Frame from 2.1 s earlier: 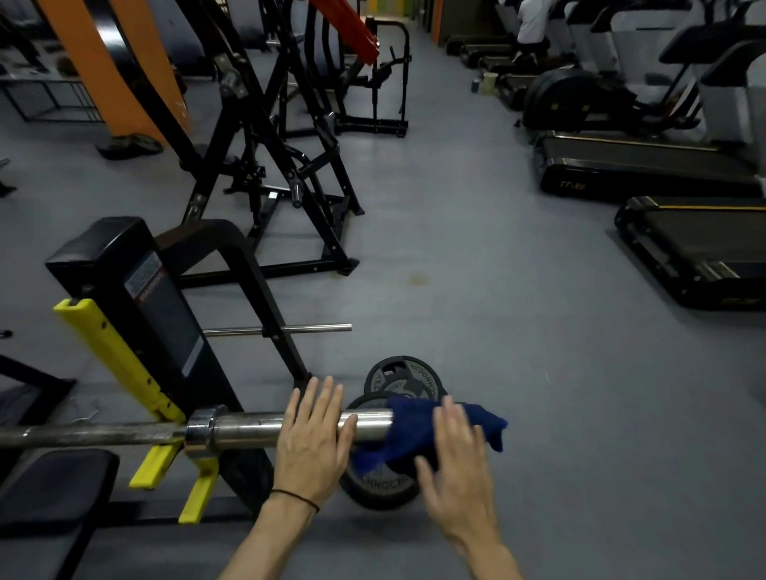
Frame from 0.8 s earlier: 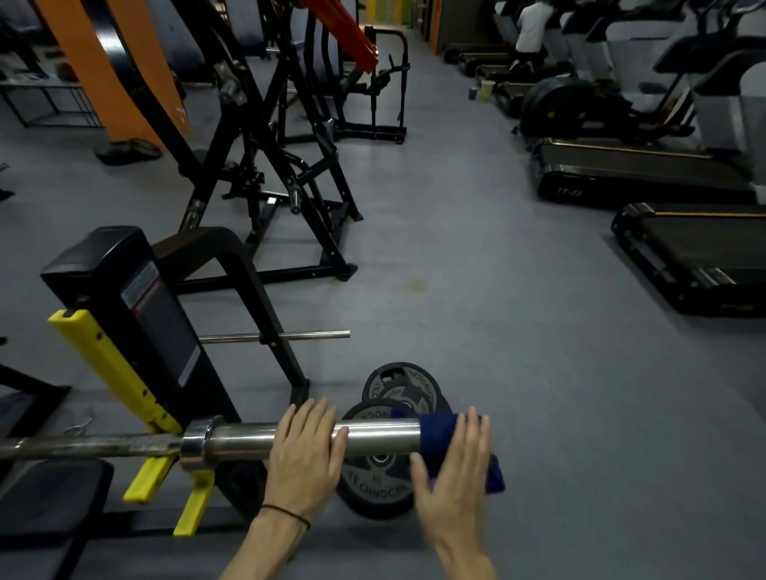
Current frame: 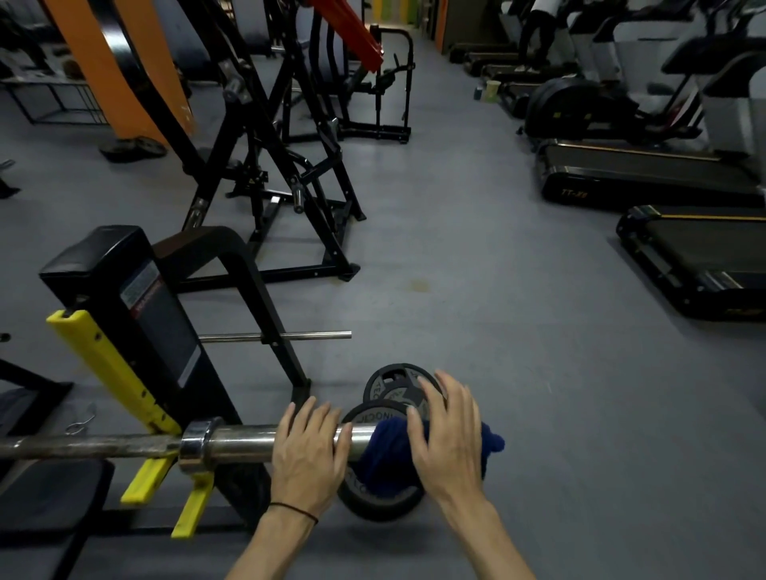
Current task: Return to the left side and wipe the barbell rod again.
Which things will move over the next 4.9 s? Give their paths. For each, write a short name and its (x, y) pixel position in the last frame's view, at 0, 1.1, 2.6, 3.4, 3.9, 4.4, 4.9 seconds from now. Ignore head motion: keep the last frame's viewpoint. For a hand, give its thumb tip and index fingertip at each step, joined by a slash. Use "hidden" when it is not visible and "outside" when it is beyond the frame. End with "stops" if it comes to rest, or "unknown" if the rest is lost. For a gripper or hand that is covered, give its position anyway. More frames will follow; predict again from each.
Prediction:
blue cleaning cloth: (413, 454) (453, 457) (430, 446) (448, 459) (429, 446) (440, 441) (450, 439)
left hand: (345, 420)/(335, 423) (345, 410)/(331, 418) (340, 412)/(319, 392) (343, 395)/(321, 368) (332, 398)/(314, 371) (307, 410)/(287, 399) (318, 422)/(302, 407)
right hand: (416, 408)/(424, 385) (356, 451)/(381, 417) (419, 442)/(438, 406) (364, 461)/(385, 413) (391, 456)/(411, 411) (425, 446)/(450, 410) (409, 438)/(440, 409)

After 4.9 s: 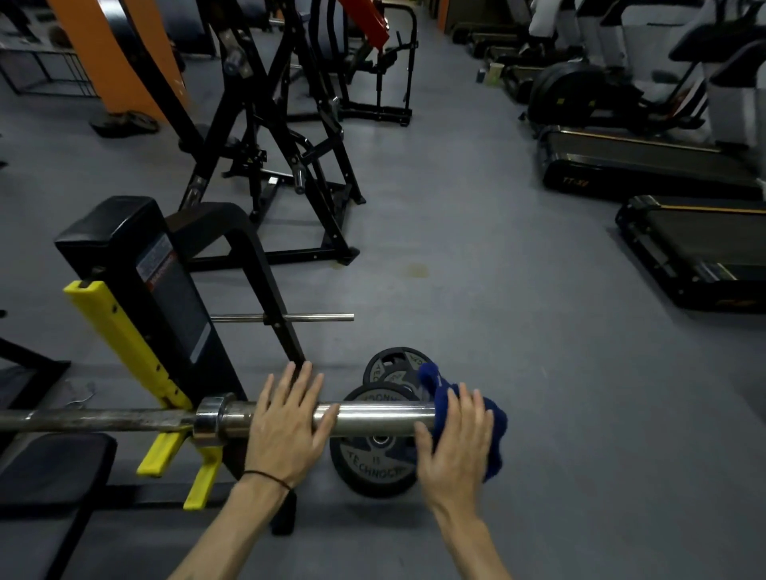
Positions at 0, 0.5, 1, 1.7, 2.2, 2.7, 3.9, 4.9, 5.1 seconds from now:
blue cleaning cloth: (462, 419) (458, 429) (451, 428) (450, 418) (433, 428) (438, 419) (325, 417) (303, 419) (292, 421)
left hand: (332, 400)/(313, 386) (340, 382)/(315, 362) (334, 375)/(309, 352) (334, 384)/(314, 373) (332, 373)/(317, 361) (447, 375)/(439, 347) (402, 428)/(385, 389) (373, 427)/(362, 390) (294, 433)/(276, 404)
right hand: (423, 416)/(451, 390) (370, 434)/(405, 394) (356, 439)/(392, 396) (427, 429)/(455, 391) (344, 460)/(362, 406) (407, 463)/(403, 432) (431, 416)/(446, 388) (390, 415)/(399, 396) (389, 417)/(399, 399)

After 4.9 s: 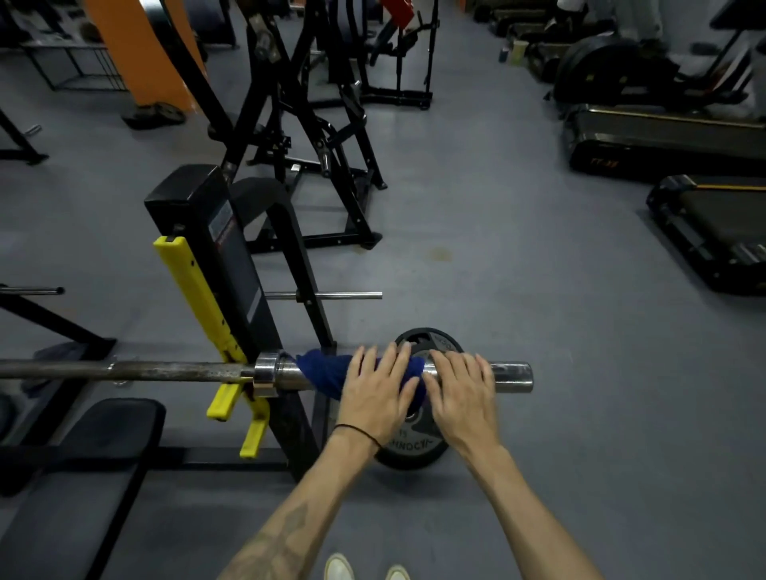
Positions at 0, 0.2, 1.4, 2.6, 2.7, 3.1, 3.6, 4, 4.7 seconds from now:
blue cleaning cloth: (349, 372) (339, 374) (329, 375) (442, 373) (399, 373) (339, 376) (318, 376) (304, 375) (323, 376)
left hand: (414, 379)/(402, 348) (342, 384)/(323, 360) (379, 362)/(368, 367) (465, 390)/(452, 356) (419, 389)/(404, 354) (345, 377)/(327, 353) (310, 391)/(308, 360) (299, 386)/(288, 351) (163, 379)/(158, 353)
right hand: (430, 369)/(436, 353) (429, 371)/(436, 357) (440, 362)/(448, 341) (536, 379)/(543, 355) (511, 376)/(517, 352) (394, 371)/(402, 344) (329, 367)/(340, 341) (319, 365)/(332, 340) (280, 362)/(288, 343)

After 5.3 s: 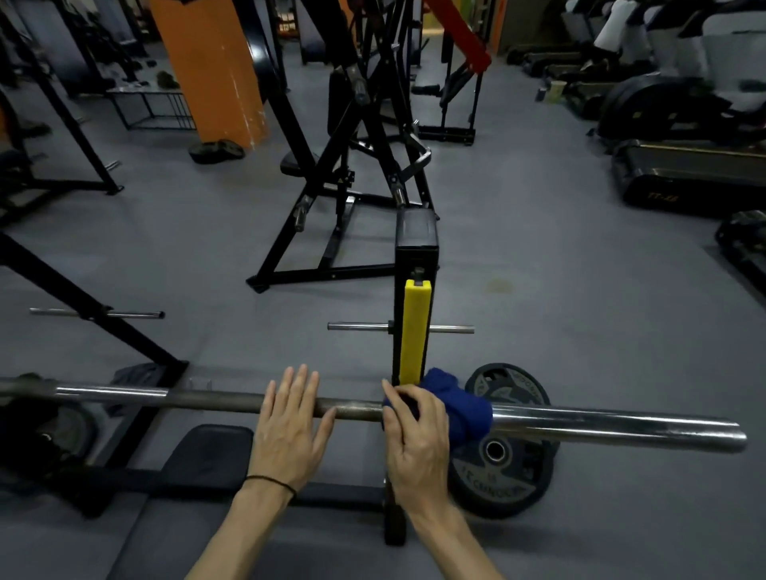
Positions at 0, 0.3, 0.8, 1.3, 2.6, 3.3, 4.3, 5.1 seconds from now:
blue cleaning cloth: (452, 410) (417, 419) (343, 408) (360, 415) (337, 418) (271, 405) (216, 398) (236, 435)
left hand: (332, 406)/(313, 379) (285, 406)/(274, 384) (249, 393)/(246, 396) (249, 380)/(234, 404) (195, 392)/(184, 405) (186, 381)/(165, 408) (135, 382)/(117, 398) (105, 383)/(112, 373)
right hand: (390, 405)/(390, 379) (337, 397)/(343, 373) (320, 388)/(339, 375) (348, 397)/(361, 384) (321, 395)/(329, 405) (223, 392)/(228, 402) (165, 396)/(181, 389) (198, 393)/(223, 389)

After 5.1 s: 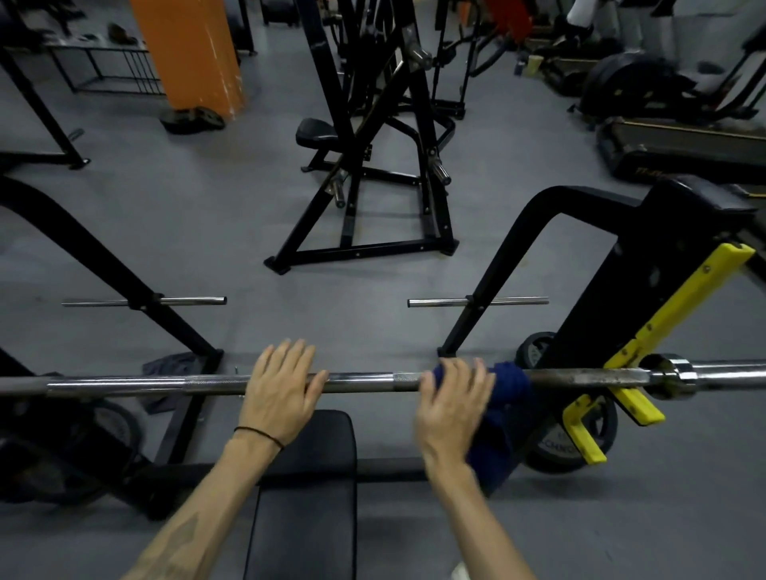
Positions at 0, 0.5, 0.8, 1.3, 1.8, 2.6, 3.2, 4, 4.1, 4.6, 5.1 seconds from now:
blue cleaning cloth: (488, 409) (431, 393) (436, 380) (420, 381) (418, 382) (303, 384) (343, 391) (272, 387) (308, 386) (293, 384) (261, 392)
left hand: (320, 369)/(305, 359) (319, 387)/(302, 350) (314, 386)/(302, 352) (263, 355)/(247, 386) (246, 368)/(247, 371) (256, 362)/(255, 365) (258, 363)/(251, 377) (206, 361)/(188, 389) (182, 361)/(169, 388) (151, 362)/(148, 363) (118, 356)/(119, 349)
right hand: (433, 372)/(444, 366) (342, 385)/(370, 362) (433, 385)/(446, 360) (377, 381)/(395, 364) (388, 373)/(400, 367) (283, 399)/(295, 365) (338, 383)/(361, 355) (267, 405)/(286, 365) (310, 396)/(337, 363) (285, 396)/(311, 369) (171, 372)/(200, 370)

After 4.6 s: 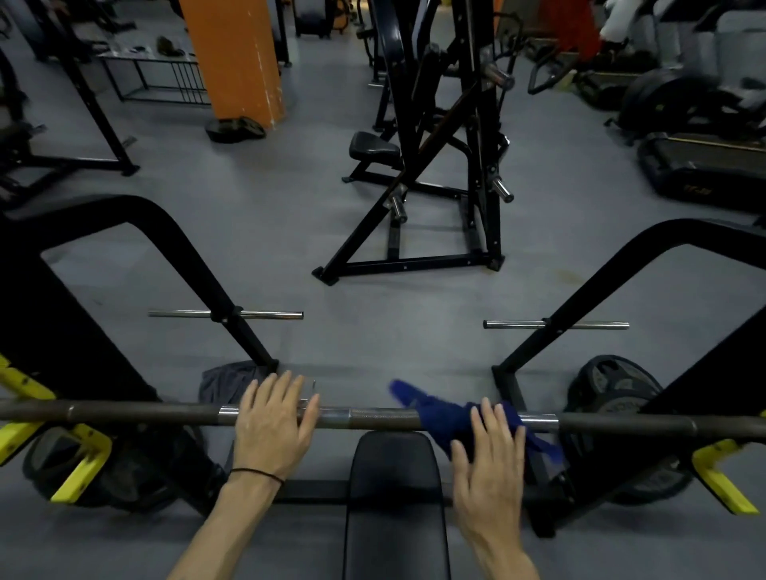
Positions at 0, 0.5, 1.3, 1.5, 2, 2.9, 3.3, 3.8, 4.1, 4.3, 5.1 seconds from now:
blue cleaning cloth: (462, 425) (427, 431) (396, 408) (427, 437) (347, 424) (374, 425) (347, 423) (323, 434) (372, 434) (318, 436) (331, 437)
left hand: (315, 395)/(296, 392) (279, 386)/(267, 376) (281, 398)/(261, 428) (268, 400)/(282, 399) (272, 400)/(283, 400) (279, 388)/(271, 404) (280, 380)/(270, 396) (266, 395)/(259, 407) (245, 395)/(231, 416) (235, 399)/(222, 411) (192, 401)/(180, 428)
right hand: (462, 438)/(474, 408) (341, 407)/(354, 403) (409, 427)/(421, 394) (337, 426)/(351, 407) (334, 390)/(336, 405) (370, 400)/(369, 419) (303, 392)/(307, 415) (318, 407)/(324, 424) (301, 405)/(303, 411) (333, 413)/(343, 413) (241, 412)/(251, 406)

